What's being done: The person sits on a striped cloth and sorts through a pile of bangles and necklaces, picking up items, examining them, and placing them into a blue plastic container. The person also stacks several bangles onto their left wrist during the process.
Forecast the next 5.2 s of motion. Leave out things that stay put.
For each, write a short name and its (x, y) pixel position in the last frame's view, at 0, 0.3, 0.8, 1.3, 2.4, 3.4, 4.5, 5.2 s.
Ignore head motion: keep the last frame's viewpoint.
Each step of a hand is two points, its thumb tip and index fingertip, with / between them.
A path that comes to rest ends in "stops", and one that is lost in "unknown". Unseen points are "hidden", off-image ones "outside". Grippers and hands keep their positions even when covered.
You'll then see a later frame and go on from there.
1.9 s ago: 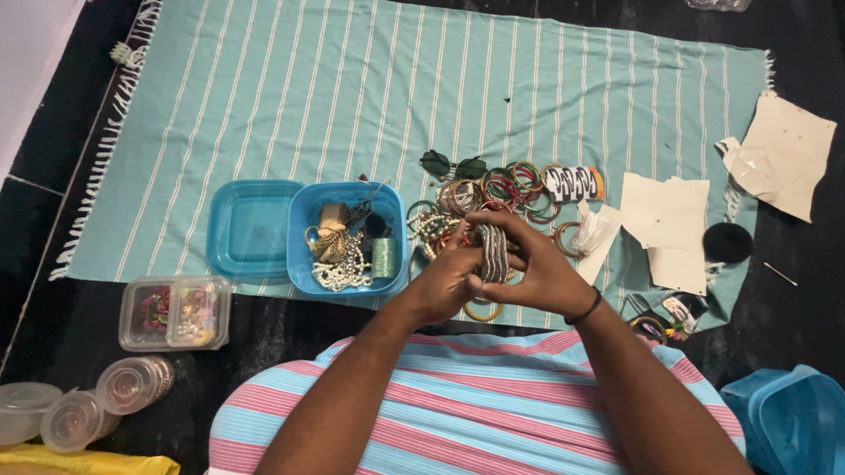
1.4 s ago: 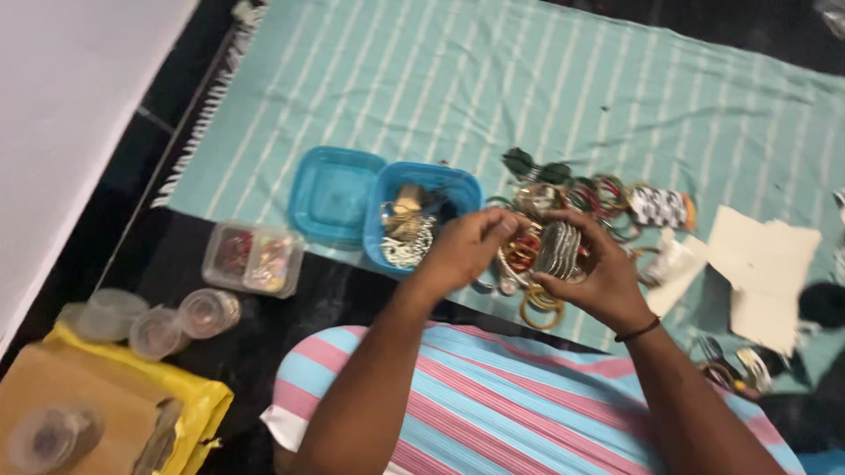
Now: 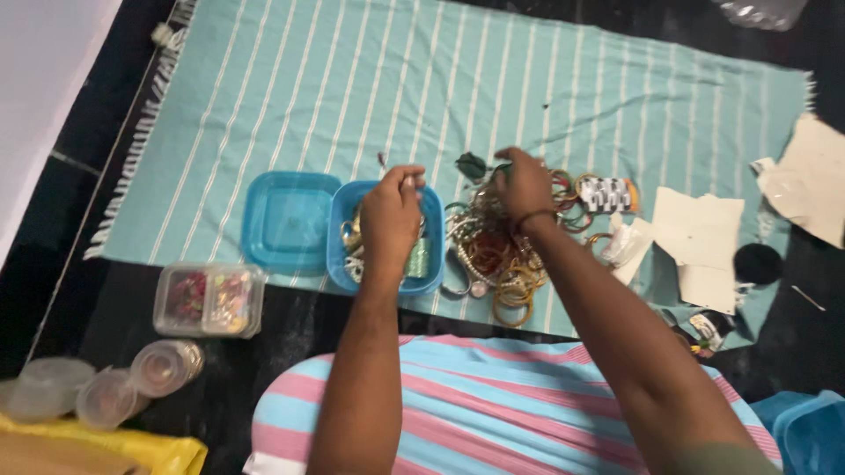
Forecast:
dark sunglasses: (481, 168) (477, 161) (440, 149) (501, 191) (545, 211) (572, 215) (396, 220) (397, 245)
left hand: (410, 176)/(421, 168) (355, 154)/(364, 140) (377, 181)/(374, 171) (482, 205)/(488, 178) (519, 198)/(522, 162) (526, 222)/(527, 193) (386, 241)/(373, 237) (377, 180)/(376, 170)
right hand: (499, 172)/(500, 157) (484, 174)/(493, 160) (444, 156)/(456, 145) (536, 192)/(529, 179) (562, 210)/(557, 218) (564, 203)/(558, 210) (494, 216)/(479, 204) (420, 195)/(412, 178)

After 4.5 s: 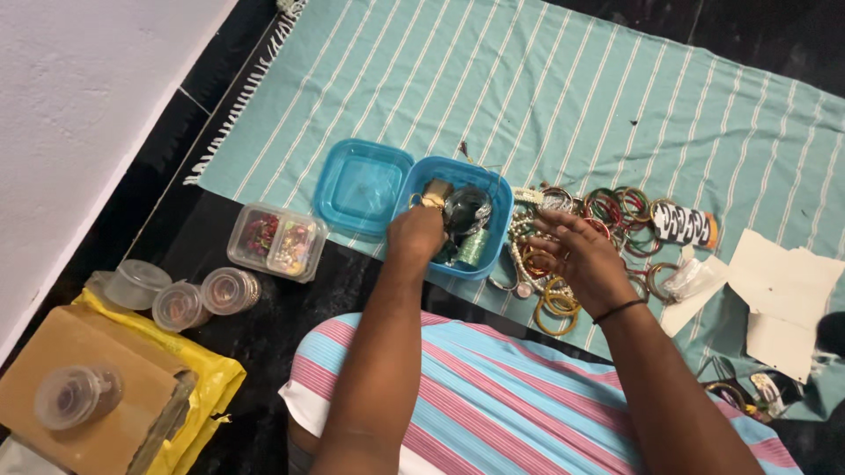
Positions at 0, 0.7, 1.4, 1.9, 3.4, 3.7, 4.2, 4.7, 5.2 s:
dark sunglasses: (461, 215) (458, 244) stops
bronze-gold bangle set: hidden hidden hidden hidden (622, 251) (612, 243) (609, 248) (594, 237) (549, 189)
left hand: (446, 234)/(434, 228) (452, 173)/(454, 163) (509, 237)/(509, 222) (507, 237)/(520, 225) (594, 279)/(610, 238) (590, 261)/(579, 234) (576, 255)/(571, 236) (574, 237)/(572, 228) (531, 198)/(528, 196)
right hand: (560, 230)/(547, 216) (489, 195)/(486, 177) (527, 341)/(514, 291) (619, 276)/(625, 256) (634, 255)/(636, 248) (632, 259)/(634, 253) (626, 261)/(627, 254) (641, 247)/(638, 239) (557, 260)/(553, 240)

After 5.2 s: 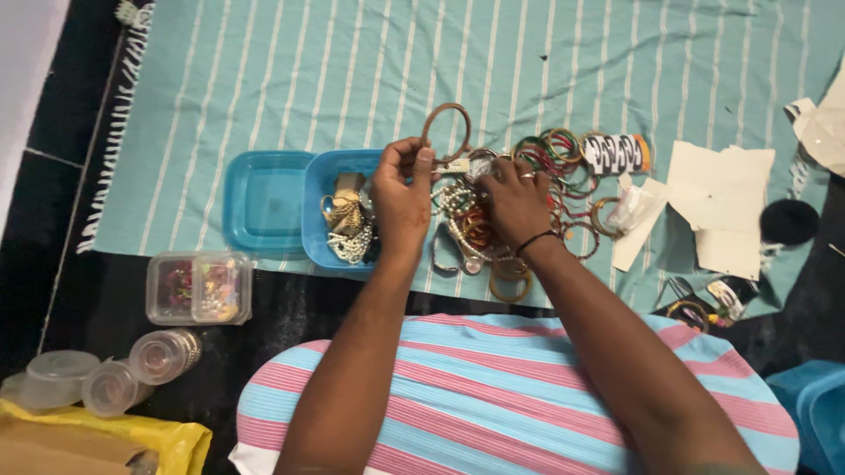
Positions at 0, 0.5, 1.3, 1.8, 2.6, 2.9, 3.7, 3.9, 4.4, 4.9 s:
bronze-gold bangle set: (446, 132) (441, 134) (523, 189) (487, 190) (468, 169) (467, 170) (500, 203) (497, 208) (494, 196) (476, 178)
left hand: (429, 148)/(428, 146) (427, 148)/(426, 145) (508, 193)/(519, 181) (493, 191)/(492, 181) (467, 167)/(464, 161) (467, 168)/(463, 161) (510, 217)/(496, 198) (507, 226)/(497, 202) (495, 194)/(500, 200) (474, 170)/(485, 174)
right hand: (492, 200)/(483, 180) (505, 168)/(513, 155) (545, 199)/(537, 178) (569, 193)/(572, 167) (518, 245)/(502, 212) (560, 249)/(541, 220) (520, 226)/(512, 183) (514, 214)/(511, 198) (499, 220)/(502, 176) (607, 230)/(617, 224)

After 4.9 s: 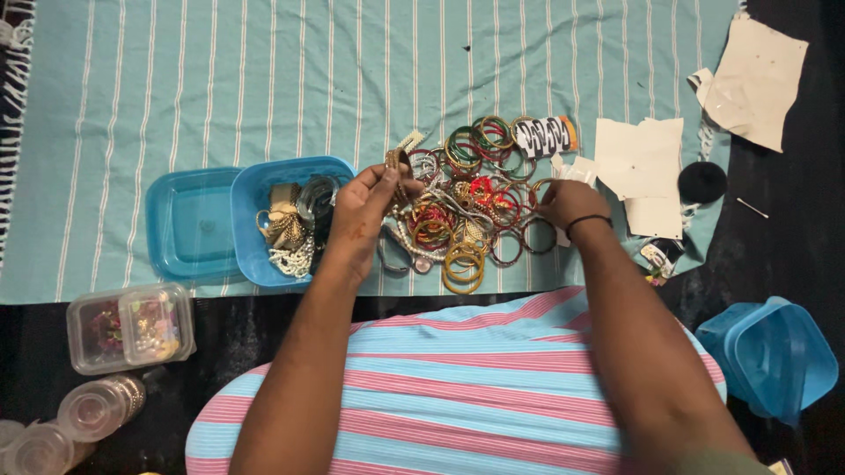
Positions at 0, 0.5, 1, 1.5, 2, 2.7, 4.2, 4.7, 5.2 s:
bronze-gold bangle set: (399, 177) (382, 171) (415, 179) (414, 179) (445, 168) (368, 164) (375, 164) (371, 165) (366, 162)
yellow bangles: (462, 268) (462, 268) (462, 268) (462, 268) (462, 268) (462, 268) (455, 271) (500, 216) (517, 196)
left hand: (395, 169)/(409, 171) (360, 160)/(389, 154) (385, 170)/(421, 165) (411, 185)/(432, 164) (461, 198)/(453, 178) (380, 180)/(381, 162) (388, 177)/(392, 160) (382, 178)/(388, 159) (378, 172)/(385, 164)
right hand: (538, 211)/(547, 204) (521, 174)/(537, 168) (432, 221)/(428, 145) (416, 222)/(409, 138) (448, 231)/(438, 198) (510, 199)/(509, 174) (461, 251)/(463, 236) (510, 201)/(512, 192) (464, 211)/(454, 194)

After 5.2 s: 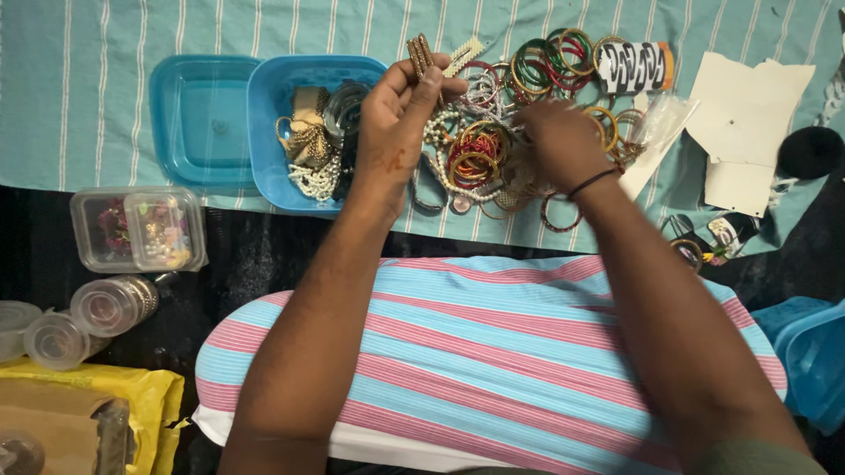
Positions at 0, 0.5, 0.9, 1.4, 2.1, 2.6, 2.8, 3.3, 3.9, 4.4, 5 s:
bronze-gold bangle set: (421, 58) (413, 57) (416, 56) (430, 59) (418, 56) (436, 90) (441, 91) (419, 83) stops
red and pink thread bundle: (477, 154) (477, 154) (477, 154) (477, 154) (477, 154) (477, 154) (477, 154) (504, 170) (516, 196) (522, 172) (514, 117)
left hand: (440, 72)/(445, 63) (432, 70)/(442, 58) (435, 72)/(445, 59) (451, 83)/(453, 74) (426, 81)/(427, 77) (423, 97)/(418, 100) (418, 106)/(420, 106) (468, 143)/(467, 129) (485, 142)/(478, 114) (468, 127)/(455, 88) (460, 93)/(450, 39)
right hand: (520, 141)/(512, 118) (486, 216)/(475, 201) (540, 185)/(524, 178) (514, 168)/(511, 158) (686, 96)/(704, 77) (662, 141)/(666, 118) (651, 123)/(653, 107) (495, 171)/(500, 160) (505, 176)/(499, 178) (522, 157)/(500, 163) (529, 133)/(529, 129)

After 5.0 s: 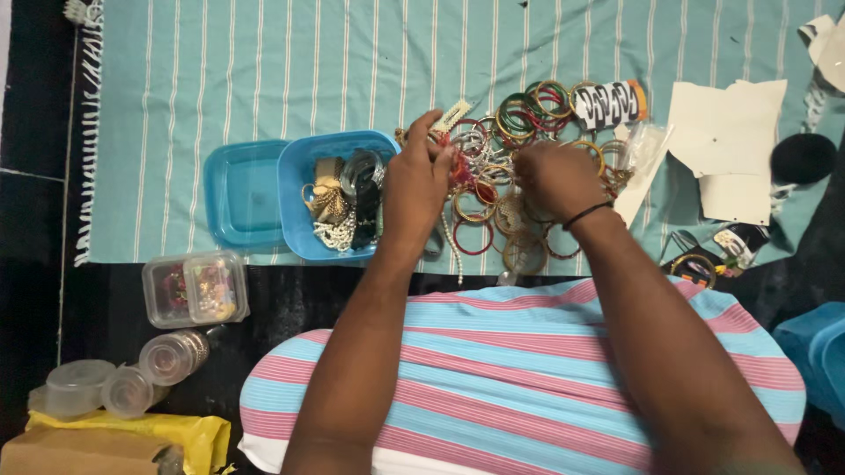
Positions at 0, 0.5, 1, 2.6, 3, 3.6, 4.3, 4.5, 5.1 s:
red and pink thread bundle: (459, 169) (464, 157) (469, 157) (763, 60) (800, 111) (689, 145) stops
thin gold bangle: hidden hidden hidden (382, 127) (413, 134) (422, 146) (435, 144) (438, 132) (404, 143)
left hand: (450, 151)/(437, 112) (443, 139)/(447, 98) (430, 136)/(432, 99) (360, 112)/(355, 83) (410, 127)/(412, 105) (429, 136)/(433, 115) (446, 140)/(432, 115) (439, 140)/(417, 111) (402, 128)/(393, 105)
right hand: (526, 176)/(526, 173) (466, 181)/(468, 135) (501, 136)/(500, 119) (797, 42)/(772, 57) (765, 148)/(800, 135) (473, 212)/(472, 196) (465, 174)/(468, 160) (476, 172)/(475, 149) (507, 210)/(499, 195)

